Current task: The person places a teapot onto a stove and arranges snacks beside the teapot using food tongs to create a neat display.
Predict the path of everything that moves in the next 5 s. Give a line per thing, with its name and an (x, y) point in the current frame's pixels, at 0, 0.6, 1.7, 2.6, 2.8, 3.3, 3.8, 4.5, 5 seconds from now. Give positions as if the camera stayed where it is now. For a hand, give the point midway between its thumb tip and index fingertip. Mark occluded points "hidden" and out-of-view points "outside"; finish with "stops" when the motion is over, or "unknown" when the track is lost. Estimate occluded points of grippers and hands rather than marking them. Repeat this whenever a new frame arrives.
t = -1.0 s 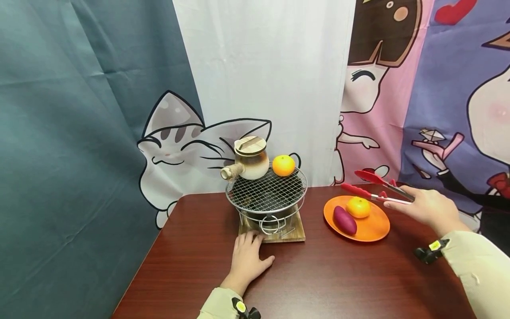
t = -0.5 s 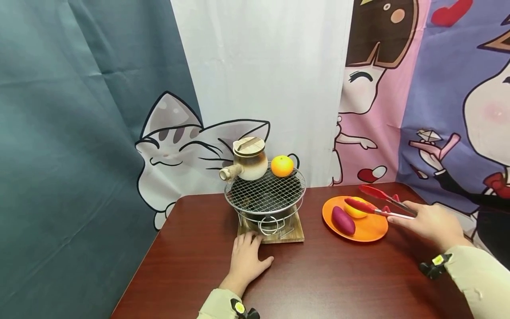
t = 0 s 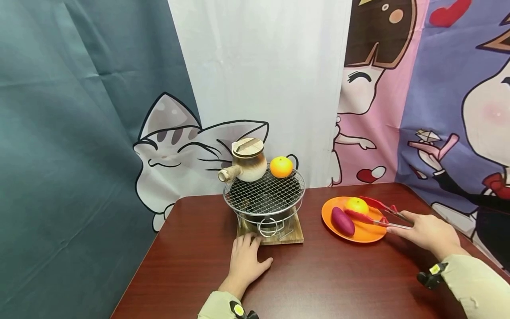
red-tipped food tongs: (388, 216) (389, 217) (387, 196) (370, 183) (366, 182) (359, 180) (345, 179) (329, 183) (324, 184)
orange mandarin: (356, 208) (357, 208) (352, 187) (333, 176) (328, 176) (319, 175) (305, 176) (291, 181) (287, 183)
right hand: (398, 221) (399, 222) (397, 199) (379, 185) (376, 185) (365, 183) (353, 183) (336, 186) (330, 188)

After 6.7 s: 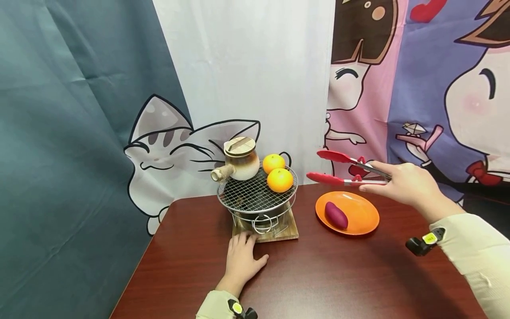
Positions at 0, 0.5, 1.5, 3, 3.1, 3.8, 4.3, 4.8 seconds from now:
red-tipped food tongs: (360, 172) (369, 190) (372, 218) (374, 213) (374, 209) (368, 190) (360, 182) (353, 178)
purple sweet potato: (336, 215) (336, 215) (336, 215) (337, 204) (337, 201) (326, 182) (316, 173) (307, 170)
right hand: (366, 176) (378, 194) (382, 224) (383, 218) (384, 214) (378, 194) (370, 185) (362, 182)

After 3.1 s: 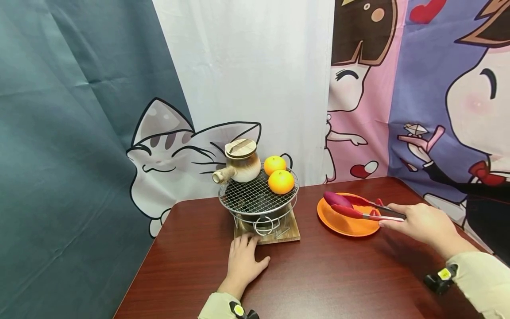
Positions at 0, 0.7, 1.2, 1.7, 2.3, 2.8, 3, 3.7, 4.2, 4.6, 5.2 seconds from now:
red-tipped food tongs: (376, 210) (369, 191) (362, 183) (354, 179) (335, 179) (317, 184) (309, 187) (293, 195) (289, 193) stops
purple sweet potato: (338, 202) (327, 183) (317, 174) (308, 171) (289, 174) (272, 181) (266, 185) (254, 196) stops
right hand: (386, 216) (380, 195) (371, 186) (363, 183) (345, 186) (326, 190) (319, 192) (302, 198) (297, 196) stops

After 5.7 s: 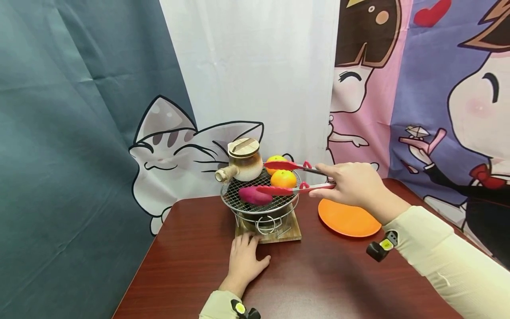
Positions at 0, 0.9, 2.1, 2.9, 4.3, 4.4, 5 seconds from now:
red-tipped food tongs: (306, 178) (354, 167) (391, 178) (398, 191) (401, 210) stops
right hand: (314, 181) (362, 170) (401, 183) (408, 200) (410, 220) stops

